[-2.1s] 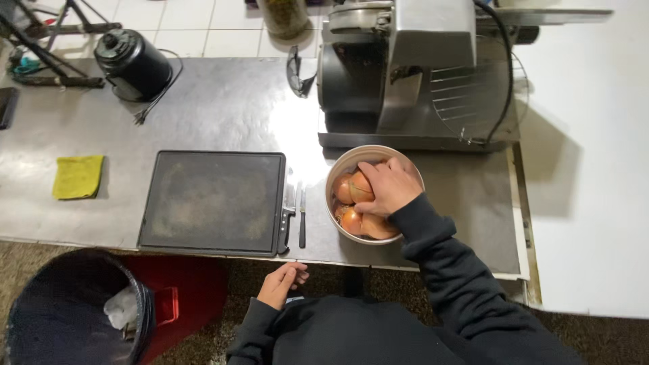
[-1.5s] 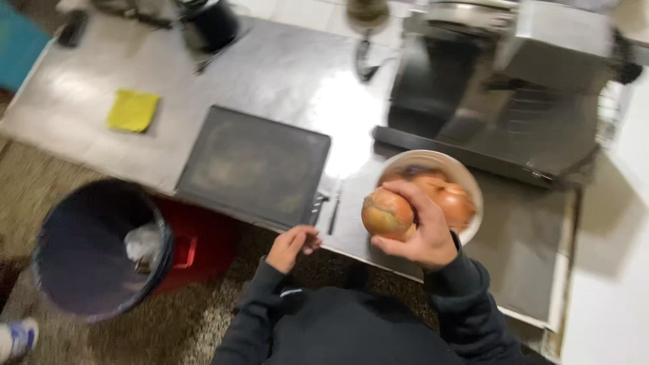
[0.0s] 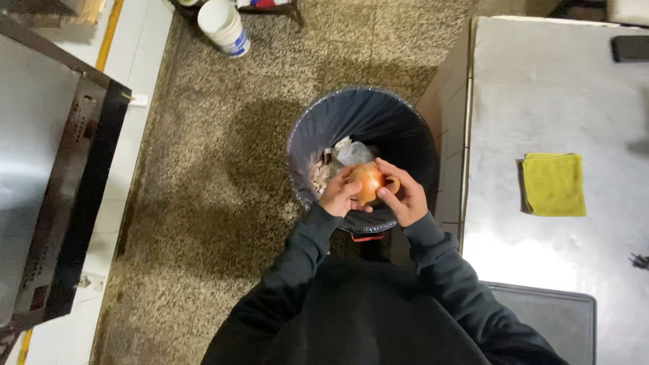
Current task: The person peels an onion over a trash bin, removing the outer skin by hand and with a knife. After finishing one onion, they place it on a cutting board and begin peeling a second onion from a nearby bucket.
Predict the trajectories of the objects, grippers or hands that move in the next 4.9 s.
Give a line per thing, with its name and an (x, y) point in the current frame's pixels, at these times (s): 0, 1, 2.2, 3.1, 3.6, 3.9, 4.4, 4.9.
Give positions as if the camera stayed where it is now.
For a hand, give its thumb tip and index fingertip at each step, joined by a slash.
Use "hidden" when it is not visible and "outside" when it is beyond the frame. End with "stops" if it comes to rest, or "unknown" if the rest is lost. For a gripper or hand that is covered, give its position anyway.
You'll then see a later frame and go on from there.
yellow onion: (366, 181) (356, 152) (377, 160) (367, 148) (356, 147) (357, 150) (356, 155) (366, 150)
left hand: (362, 181)/(362, 166) (353, 157)/(358, 138) (379, 173)/(380, 141) (359, 142)/(364, 136) (357, 150)/(361, 129) (364, 156)/(364, 134) (352, 135)/(365, 139) (364, 137)/(368, 136)
right hand: (374, 190)/(379, 168) (375, 159)/(404, 139) (412, 137)/(406, 138) (381, 144)/(384, 142) (378, 154)/(376, 131) (370, 150)/(374, 140) (386, 145)/(386, 142) (380, 143)/(383, 134)

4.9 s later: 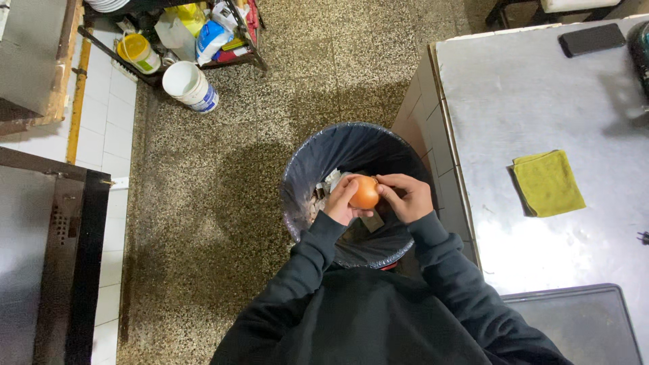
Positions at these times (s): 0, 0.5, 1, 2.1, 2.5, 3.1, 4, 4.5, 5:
yellow onion: (363, 192) (366, 196) (361, 197) (443, 280) (482, 353) (491, 362) (354, 228) (354, 209) (367, 208)
small black-handled knife: hidden hidden hidden outside outside outside (375, 237) (377, 218) (388, 213)
left hand: (359, 179)/(361, 175) (360, 184)/(370, 180) (371, 200)/(359, 179) (448, 284)/(453, 266) outside/(494, 337) outside/(498, 343) (372, 248)/(356, 215) (372, 221)/(352, 198) (384, 220)/(361, 200)
right hand: (377, 184)/(377, 175) (386, 181)/(382, 180) (376, 198)/(377, 192) outside outside outside (383, 248)/(382, 250) (383, 225)/(389, 233) (391, 220)/(400, 228)

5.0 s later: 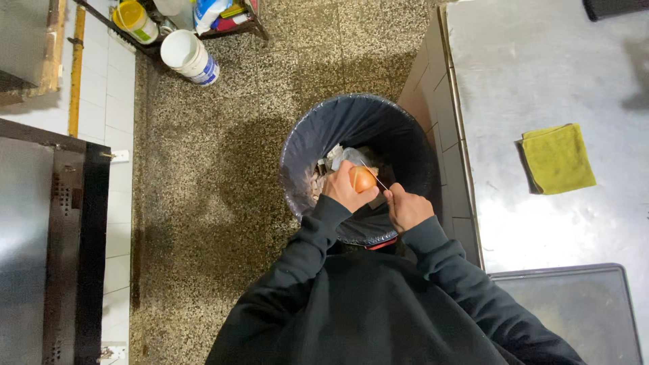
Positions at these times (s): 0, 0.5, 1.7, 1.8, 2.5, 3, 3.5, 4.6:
yellow onion: (362, 179) (352, 176) (358, 169) (346, 164) (361, 178) (360, 182) (362, 181) (370, 204)
small black-handled knife: (382, 185) (374, 183) (380, 177) (378, 184) (387, 158) (378, 165) (379, 169) (414, 228)
left hand: (379, 191)/(356, 171) (370, 184)/(346, 167) (372, 182)/(350, 162) (365, 175)/(343, 156) (364, 185)/(361, 161) (371, 196)/(364, 163) (374, 197)/(368, 164) (365, 185)/(375, 188)
right hand: (386, 192)/(395, 200) (376, 187)/(387, 194) (380, 187)/(391, 196) (383, 191)/(395, 200) (374, 179)/(378, 171) (367, 194)/(373, 178) (369, 195)/(377, 182) (416, 234)/(423, 231)

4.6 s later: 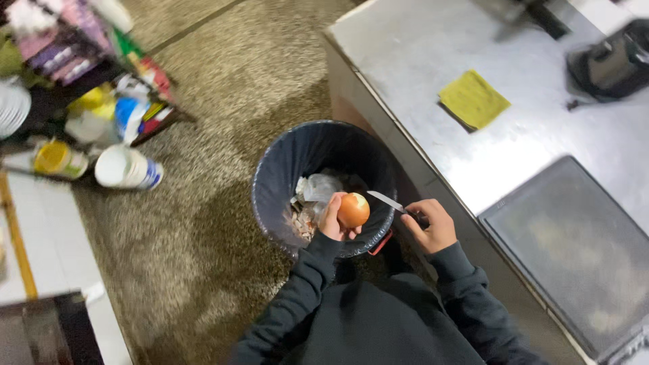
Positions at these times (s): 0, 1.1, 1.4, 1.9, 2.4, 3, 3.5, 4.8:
yellow onion: (352, 210) (526, 311) (523, 307) (466, 248) (344, 213) (328, 203) (329, 195) (333, 190)
small black-handled knife: (396, 206) outside outside outside hidden hidden hidden hidden
left hand: (338, 196)/(349, 194) (531, 311)/(537, 295) (529, 316)/(529, 290) (480, 274)/(468, 231) (362, 228)/(343, 194) (353, 212)/(324, 186) (356, 203)/(323, 179) (350, 199)/(324, 171)
right hand: (402, 214)/(406, 208) outside (608, 364)/outside (504, 261)/(505, 251) (354, 213)/(356, 209) (336, 200)/(337, 194) (338, 192)/(337, 188) (343, 180)/(343, 178)

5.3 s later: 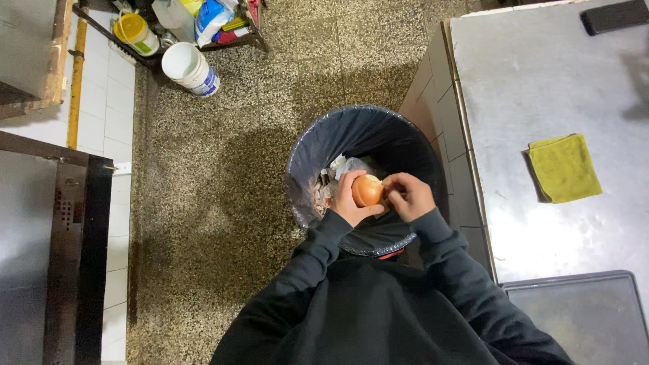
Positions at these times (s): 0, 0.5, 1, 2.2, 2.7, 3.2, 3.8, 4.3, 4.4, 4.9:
left hand: (380, 206)/(364, 170) (376, 207)/(368, 169) (378, 212)/(373, 174) (380, 203)/(369, 166) (375, 205)/(367, 175) (370, 205)/(363, 174) (375, 203)/(360, 170) (369, 195)/(362, 169) stops
right hand: (387, 189)/(384, 185) (372, 195)/(383, 183) (372, 201)/(384, 192) (368, 204)/(383, 183) (364, 198)/(382, 189) (375, 185)/(379, 185) (384, 190)/(380, 187) (367, 212)/(380, 186) stops

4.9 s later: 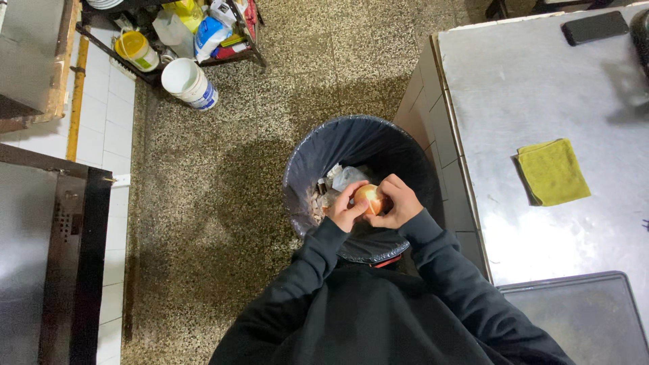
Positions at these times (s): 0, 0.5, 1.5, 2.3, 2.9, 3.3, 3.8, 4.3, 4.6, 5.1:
yellow onion: (369, 199) (367, 194) (369, 194) (371, 197) (365, 192) (372, 194) (367, 191) (372, 191) (372, 191) (369, 184)
left hand: (368, 197)/(365, 179) (361, 187)/(364, 176) (357, 184)/(363, 182) (364, 181)/(367, 184) (357, 179)/(364, 175) (362, 180)/(368, 179) (359, 178)/(364, 177) (364, 189)/(362, 175) (365, 189)/(363, 175) (363, 184)/(356, 168)
right hand: (364, 215)/(381, 199) (362, 209)/(380, 192) (359, 209)/(385, 199) (356, 210)/(383, 198) (362, 208)/(377, 189) (357, 210)/(380, 194) (359, 206)/(379, 191) (358, 207)/(386, 193) (360, 205)/(389, 195) (363, 201)/(391, 200)

